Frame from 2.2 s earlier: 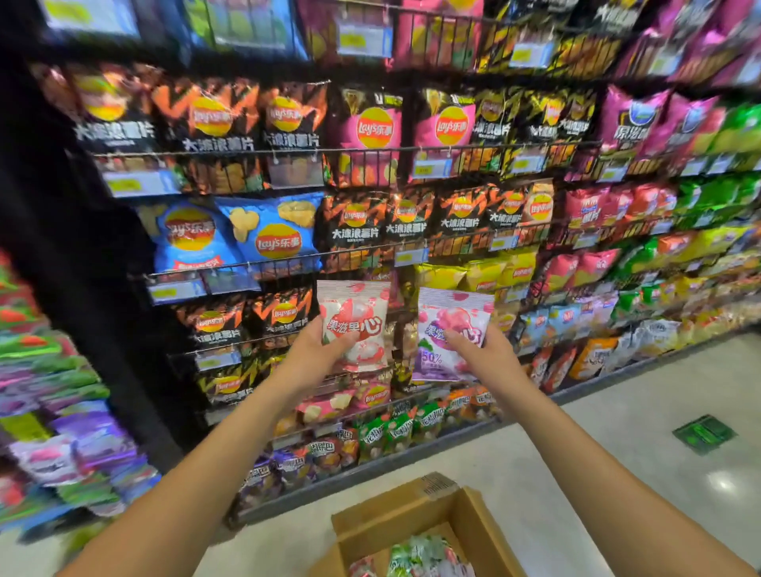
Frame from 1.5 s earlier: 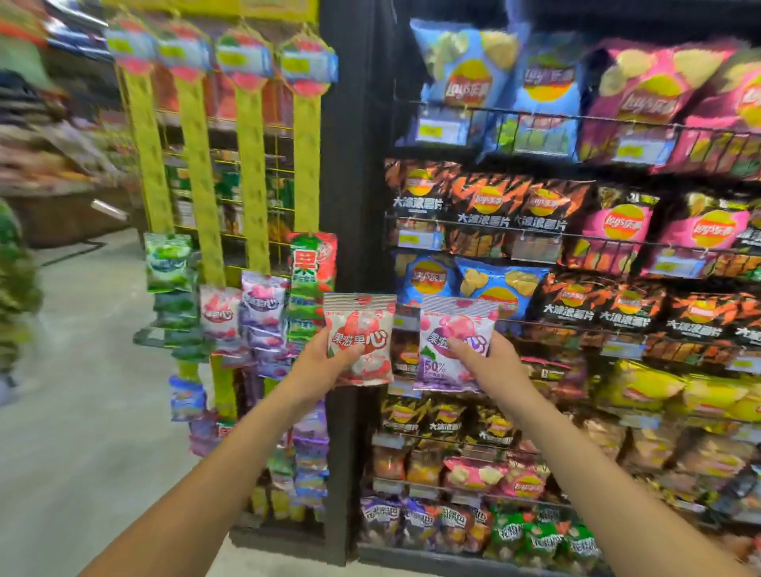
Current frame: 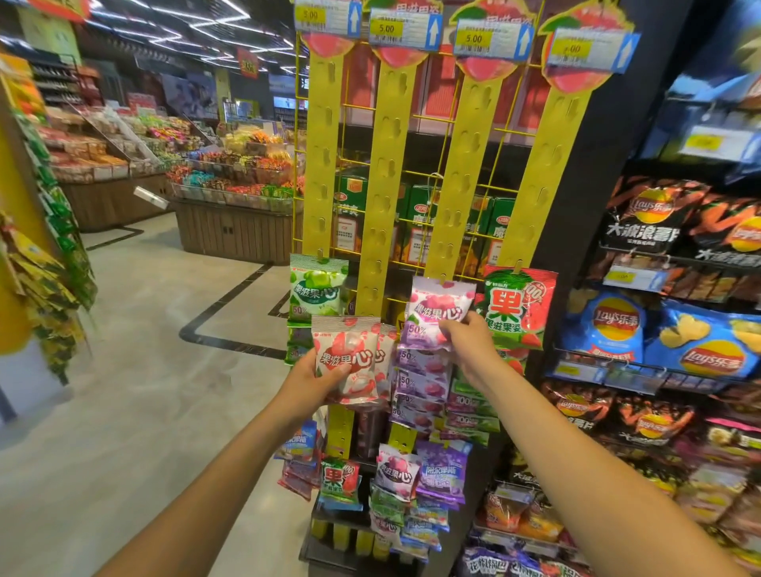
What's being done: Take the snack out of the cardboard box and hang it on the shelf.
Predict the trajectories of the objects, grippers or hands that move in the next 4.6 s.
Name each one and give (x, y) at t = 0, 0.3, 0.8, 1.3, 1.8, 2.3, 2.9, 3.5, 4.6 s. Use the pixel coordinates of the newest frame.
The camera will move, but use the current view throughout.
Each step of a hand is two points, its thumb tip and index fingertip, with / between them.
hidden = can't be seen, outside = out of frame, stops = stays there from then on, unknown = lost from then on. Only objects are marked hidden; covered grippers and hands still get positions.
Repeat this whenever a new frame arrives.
pink and white peach candy packet: (348, 359) (349, 364) (354, 375) (359, 340) (368, 307) (369, 327) (371, 332) (394, 340) hidden
left hand: (347, 365)/(348, 351) (348, 369)/(348, 356) (355, 382)/(355, 367) (349, 355)/(348, 344) (353, 334)/(350, 309) (354, 353)/(352, 325) (352, 370)/(343, 339) (513, 461)/(509, 403) outside
right hand: (441, 327)/(443, 323) (437, 338)/(434, 341) (424, 382)/(431, 381) (388, 363)/(390, 351) (390, 345)/(388, 327) (383, 361)/(386, 344) (391, 380)/(397, 355) (570, 471)/(571, 425) outside

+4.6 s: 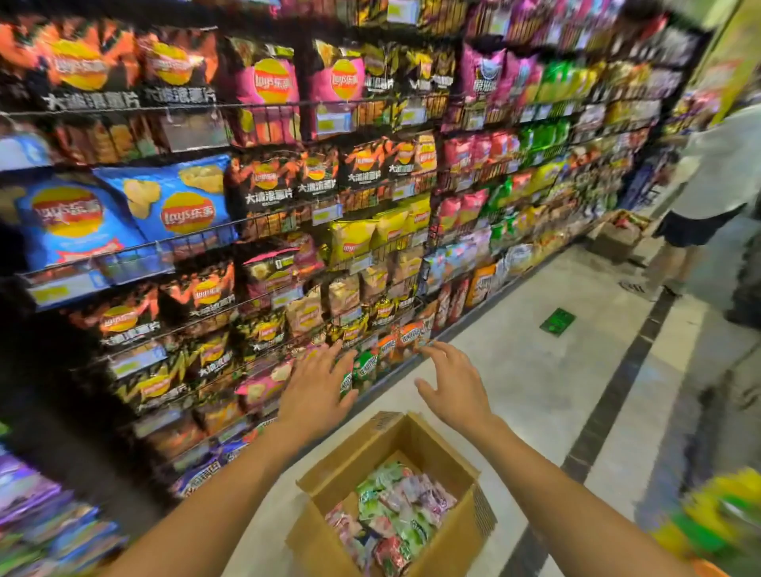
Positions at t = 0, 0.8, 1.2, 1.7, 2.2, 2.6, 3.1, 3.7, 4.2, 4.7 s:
light green grape candy packet: (410, 532) (410, 532) (410, 532) (408, 535) (405, 525) (385, 494) (376, 491) (367, 483) (365, 480) (363, 462)
red and green watermelon candy packet: (391, 556) (391, 556) (391, 556) (391, 556) (391, 556) (391, 556) (391, 556) (396, 558) (386, 527) (392, 478)
left hand: (357, 386)/(351, 348) (366, 433)/(363, 410) (369, 487)/(368, 464) (367, 477)/(370, 474) (358, 461)/(369, 467) (372, 472)/(375, 480) (373, 495)/(374, 492) (364, 488)/(365, 480) (361, 486)/(362, 476) (358, 468)/(358, 459)
right hand: (414, 376)/(423, 347) (397, 420)/(400, 406) (398, 486)/(399, 471) (414, 522)/(401, 516) (409, 518)/(412, 514) (392, 485)/(392, 492) (392, 480)/(387, 493) (400, 550)/(395, 539) (391, 523)/(399, 529) (398, 477)/(400, 489)

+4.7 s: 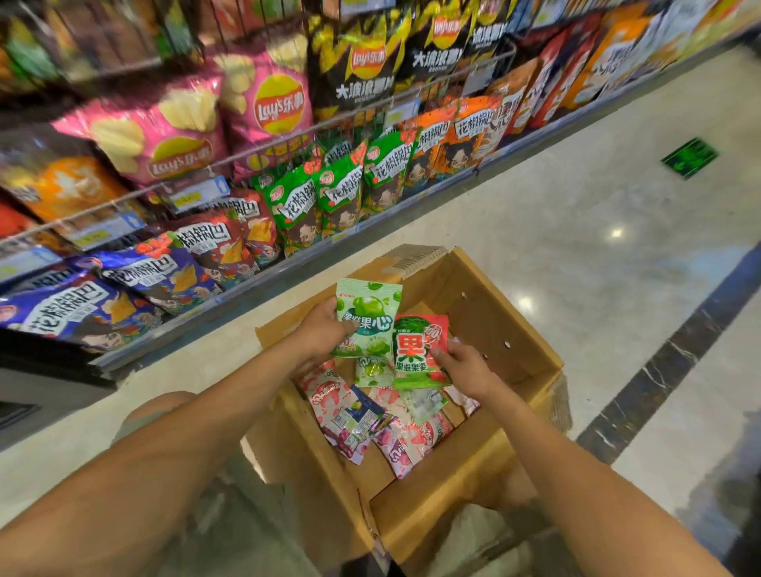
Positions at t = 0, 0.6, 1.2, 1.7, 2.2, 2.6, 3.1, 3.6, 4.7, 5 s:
right hand: (430, 350)/(430, 368) outside unknown

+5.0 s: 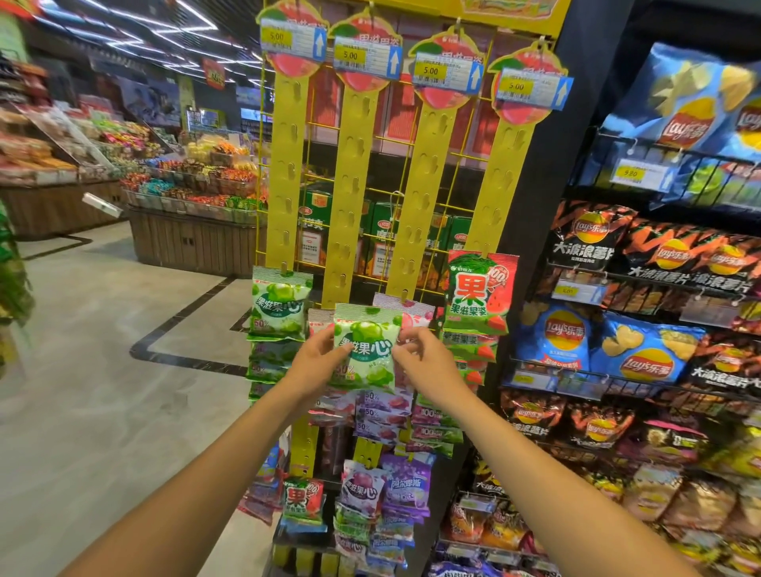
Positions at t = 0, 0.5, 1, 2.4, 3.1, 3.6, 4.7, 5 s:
light green grape candy packet: (365, 347) (286, 278) (283, 266) (289, 279) hidden hidden hidden hidden
left hand: (354, 339)/(346, 324) (267, 286)/(259, 270) (259, 276)/(264, 255) (372, 368)/(367, 318) outside outside outside outside
right hand: (395, 345)/(397, 340) (316, 289)/(315, 278) (308, 285)/(310, 269) (430, 371)/(424, 333) outside outside outside outside

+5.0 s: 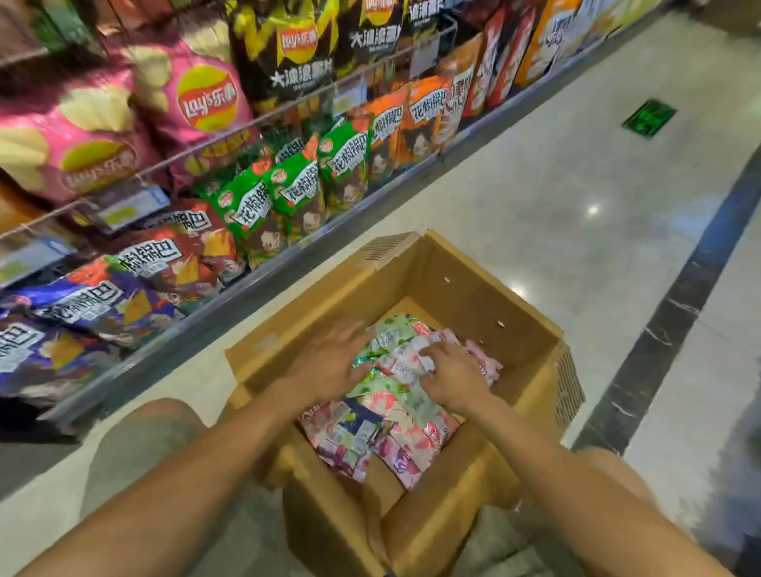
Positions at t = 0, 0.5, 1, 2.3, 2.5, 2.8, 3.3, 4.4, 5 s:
pink and white peach candy packet: (317, 422) (317, 422) (312, 405) (369, 342) (359, 324) (352, 307) (352, 304) (335, 287) (277, 139)
green and pink guava candy packet: (351, 431) (351, 431) (351, 431) (351, 431) (351, 431) (345, 433) (342, 438) (351, 413) (404, 335)
left hand: (372, 365)/(376, 326) (335, 308)/(348, 312) (311, 292)/(341, 311) (368, 349)/(367, 346) (359, 329)/(356, 325) (358, 312)/(355, 311) (359, 308)/(358, 307) (344, 292)/(345, 288) (292, 194)/(296, 201)
right hand: (422, 379)/(423, 355) (361, 409)/(367, 404) (336, 400)/(341, 401) (393, 295)/(391, 308) (407, 329)/(402, 340) (360, 404)/(360, 401) (340, 415)/(355, 423) (357, 415)/(365, 416) (409, 355)/(414, 364)

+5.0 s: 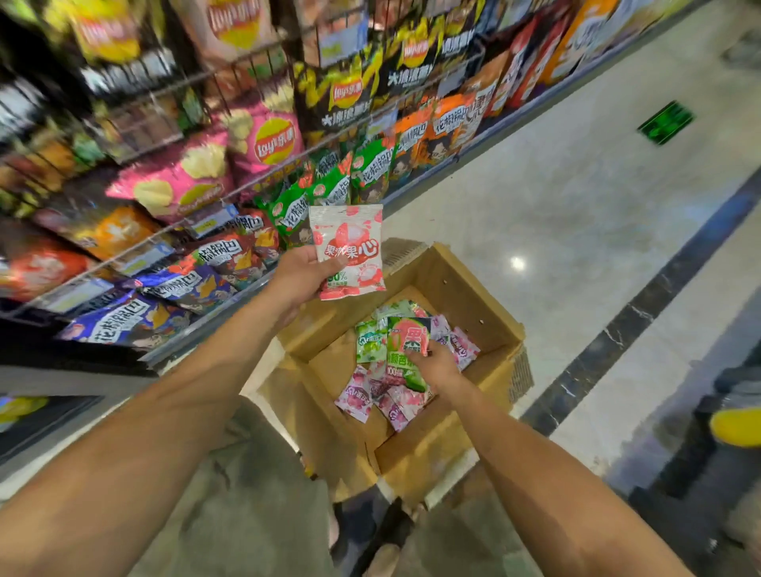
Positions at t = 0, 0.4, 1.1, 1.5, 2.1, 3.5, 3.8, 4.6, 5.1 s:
pink and white peach candy packet: (347, 251) (330, 60) hidden hidden hidden hidden hidden hidden hidden
green and pink guava candy packet: (407, 351) (542, 194) hidden hidden hidden hidden hidden hidden hidden
left hand: (346, 260)/(346, 259) (321, 83)/(319, 96) unknown
right hand: (408, 352)/(411, 358) (480, 233)/(479, 241) unknown

